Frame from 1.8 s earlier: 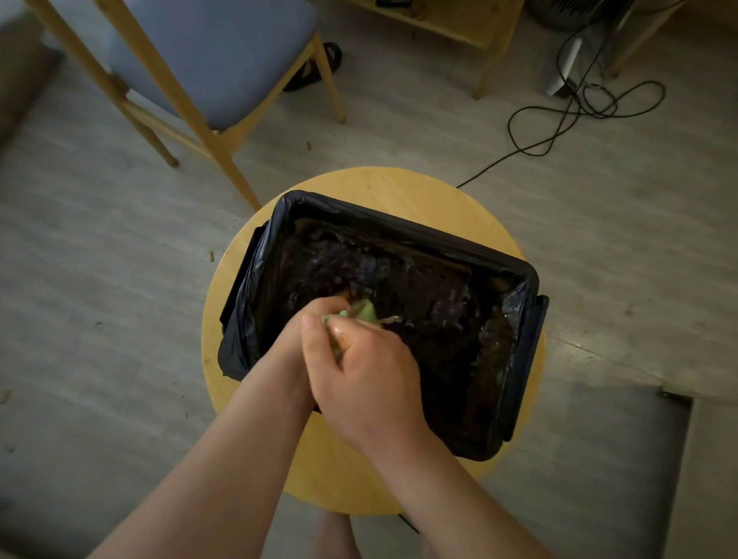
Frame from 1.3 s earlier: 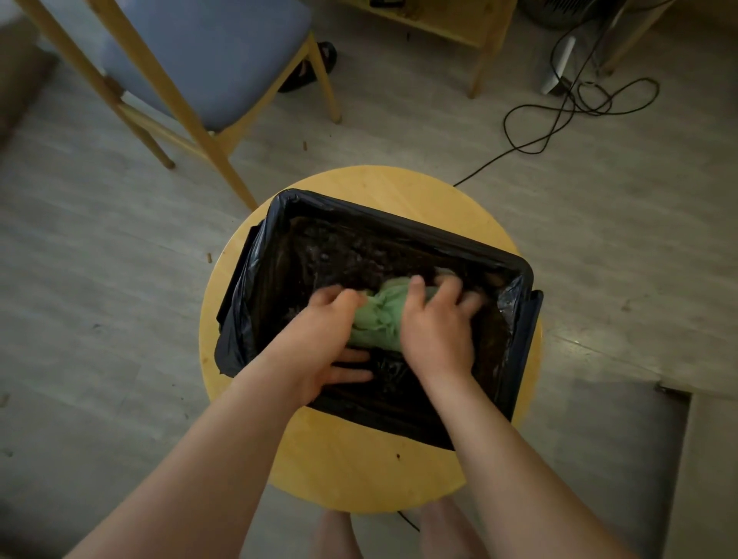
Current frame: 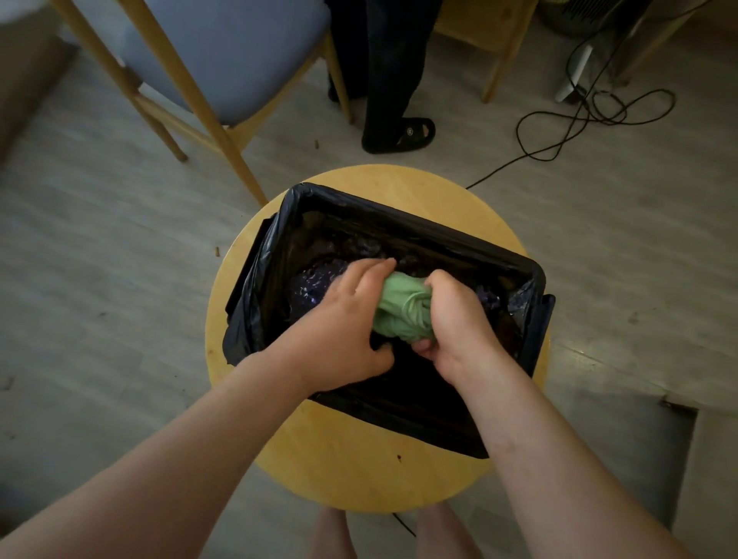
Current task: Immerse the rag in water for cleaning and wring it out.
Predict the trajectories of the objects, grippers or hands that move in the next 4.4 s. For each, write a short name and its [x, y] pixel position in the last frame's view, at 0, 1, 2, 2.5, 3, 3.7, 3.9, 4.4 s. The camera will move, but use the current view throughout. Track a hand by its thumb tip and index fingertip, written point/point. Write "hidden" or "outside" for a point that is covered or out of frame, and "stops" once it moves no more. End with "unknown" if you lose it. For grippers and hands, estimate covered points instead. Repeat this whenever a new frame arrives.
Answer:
green cloth rag: [404, 307] [381, 312] [396, 314] [376, 321] [385, 323] [379, 316] [377, 320] [386, 314]
left hand: [395, 348]/[395, 255] [389, 353]/[386, 296] [374, 334]/[398, 269] [350, 311]/[355, 310] [377, 347]/[375, 314] [365, 302]/[363, 296] [362, 329]/[354, 333] [373, 329]/[388, 267]
right hand: [423, 280]/[402, 292] [385, 263]/[388, 262] [387, 350]/[374, 342] [377, 346]/[389, 344] [390, 331]/[402, 323] [375, 337]/[387, 345] [388, 310]/[386, 313] [380, 347]/[400, 348]

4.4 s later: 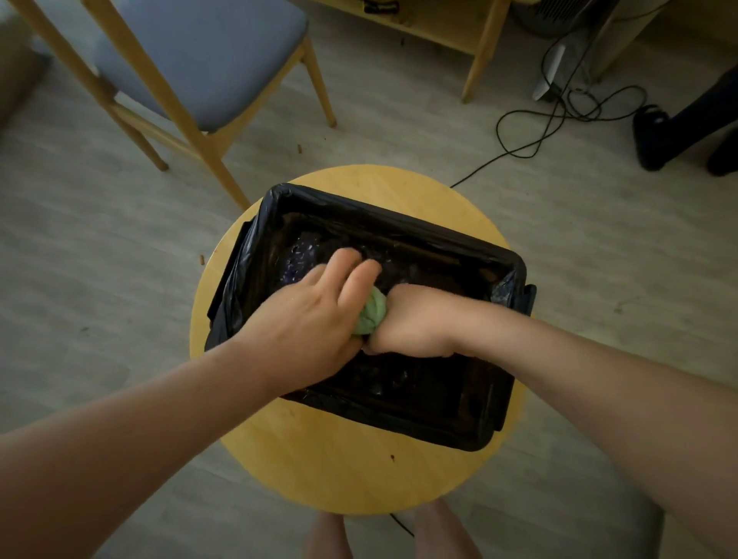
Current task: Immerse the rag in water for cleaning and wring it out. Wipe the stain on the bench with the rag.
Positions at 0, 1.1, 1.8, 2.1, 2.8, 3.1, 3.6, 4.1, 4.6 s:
green cloth rag: [371, 311] [368, 304] [558, 325] outside outside outside outside outside outside
left hand: [358, 328]/[371, 264] [364, 367]/[338, 329] [550, 346]/[534, 266] outside outside outside outside outside outside
right hand: [367, 346]/[387, 345] [392, 281]/[403, 286] [559, 349]/[565, 323] outside outside outside outside outside outside

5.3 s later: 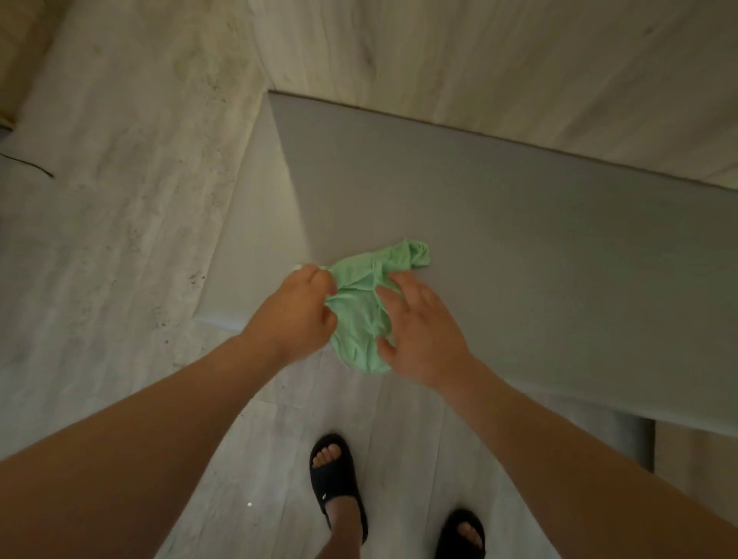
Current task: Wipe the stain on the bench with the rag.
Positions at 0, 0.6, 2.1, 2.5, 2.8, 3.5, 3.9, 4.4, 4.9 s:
green cloth rag: [364, 300] [325, 239] [255, 206] [300, 291] [414, 318] [538, 334] [523, 240] [467, 173] [586, 195]
left hand: [327, 311]/[329, 293] [316, 238]/[306, 200] [166, 211]/[190, 213] [240, 267]/[234, 259] [391, 327]/[387, 283] [477, 267]/[457, 254] [463, 218]/[443, 197] [462, 221]/[439, 192] [464, 222]/[445, 191]
right hand: [379, 341]/[384, 292] [313, 267]/[316, 201] [222, 240]/[217, 201] [285, 346]/[263, 289] [395, 366]/[409, 284] [514, 358]/[530, 301] [505, 251]/[529, 207] [443, 181]/[446, 150] [551, 192]/[581, 167]

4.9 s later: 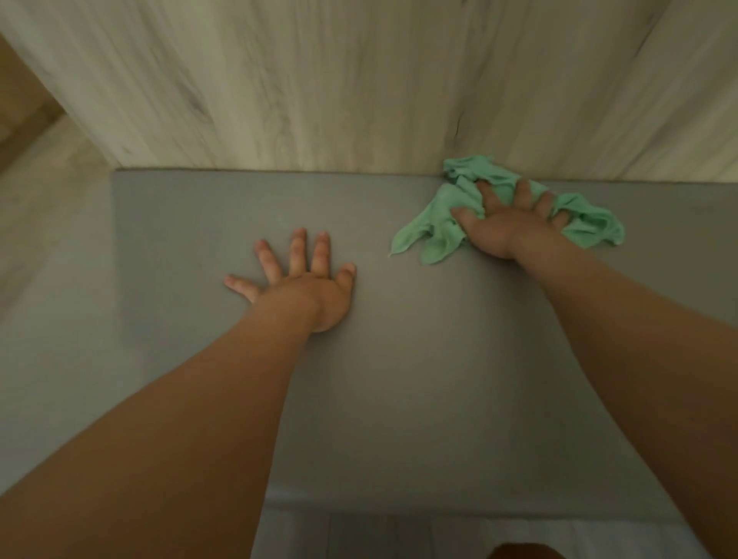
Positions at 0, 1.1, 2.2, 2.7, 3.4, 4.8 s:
green cloth rag: [496, 207] [234, 282] [623, 438] [561, 341] [505, 246] [493, 218]
left hand: [350, 262]/[323, 232] [141, 270]/[131, 269] [474, 286]/[430, 269] [459, 245]/[437, 242] [458, 243]/[439, 246] [453, 242]/[432, 243]
right hand: [452, 210]/[482, 183] [193, 324]/[218, 256] [587, 522]/[593, 390] [528, 312]/[582, 262] [476, 246]/[491, 213] [452, 211]/[470, 177]

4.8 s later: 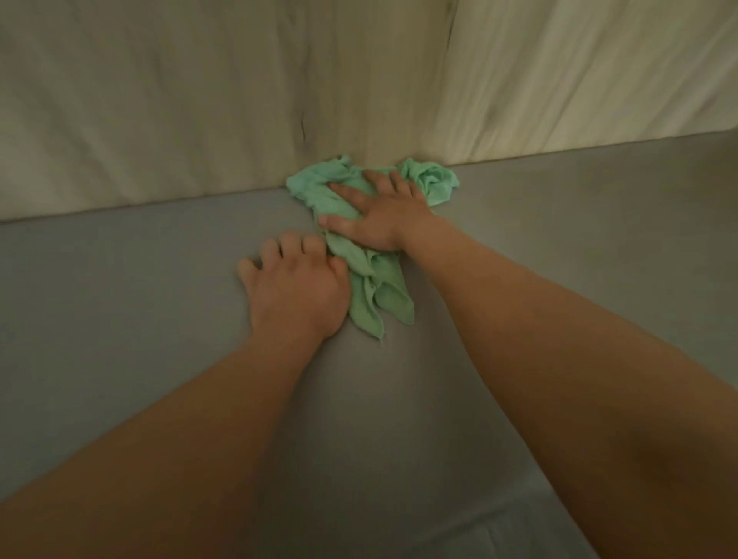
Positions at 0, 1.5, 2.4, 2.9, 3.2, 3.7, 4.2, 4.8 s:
green cloth rag: [367, 221] [630, 314] [641, 314] [525, 220] [518, 196] [576, 215] [659, 304] [664, 358]
left hand: [328, 256]/[310, 260] [565, 297]/[516, 280] [530, 255]/[507, 258] [521, 247]/[481, 231] [523, 247]/[481, 235] [518, 249]/[478, 247] [521, 259]/[493, 247] [668, 314]/[631, 295]
right hand: [321, 222]/[335, 183] [632, 346]/[574, 268] [628, 346]/[585, 276] [501, 222]/[498, 185] [506, 193]/[497, 165] [556, 224]/[551, 190] [656, 320]/[620, 266] [714, 319]/[699, 300]

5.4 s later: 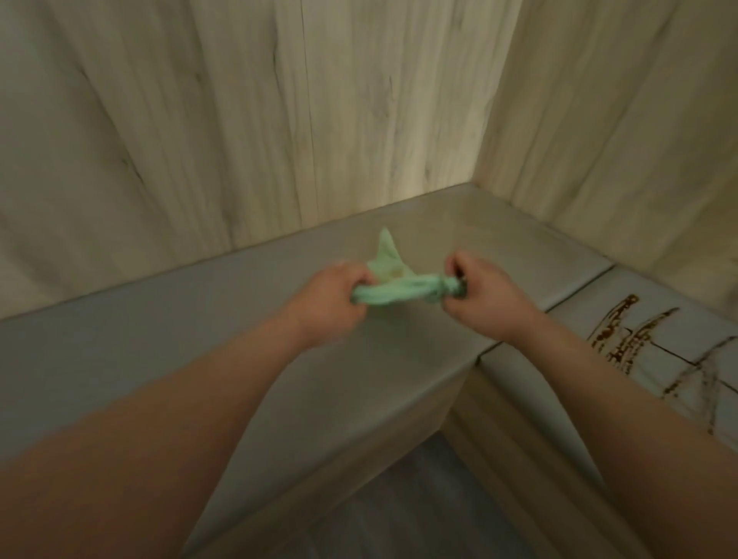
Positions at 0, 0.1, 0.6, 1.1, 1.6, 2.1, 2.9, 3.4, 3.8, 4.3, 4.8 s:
green cloth rag: [398, 284] [395, 328] [402, 319] [403, 325] [443, 321] [366, 257] [387, 234] [397, 232] [393, 304] [489, 278] [436, 246]
left hand: [358, 306]/[369, 290] [356, 368]/[368, 354] [366, 301]/[358, 268] [344, 350]/[367, 363] [321, 307]/[322, 310] [306, 293]/[289, 271] [302, 294]/[276, 269] [302, 291]/[274, 267] [299, 295]/[271, 275] [380, 277]/[366, 271] [379, 271]/[359, 252]
right hand: [441, 299]/[453, 284] [448, 367]/[448, 343] [447, 310]/[452, 286] [381, 339]/[403, 301] [410, 308]/[447, 289] [336, 259]/[346, 239] [356, 231]/[371, 219] [368, 231]/[383, 217] [363, 310]/[370, 283] [457, 269]/[478, 255] [405, 242]/[424, 224]

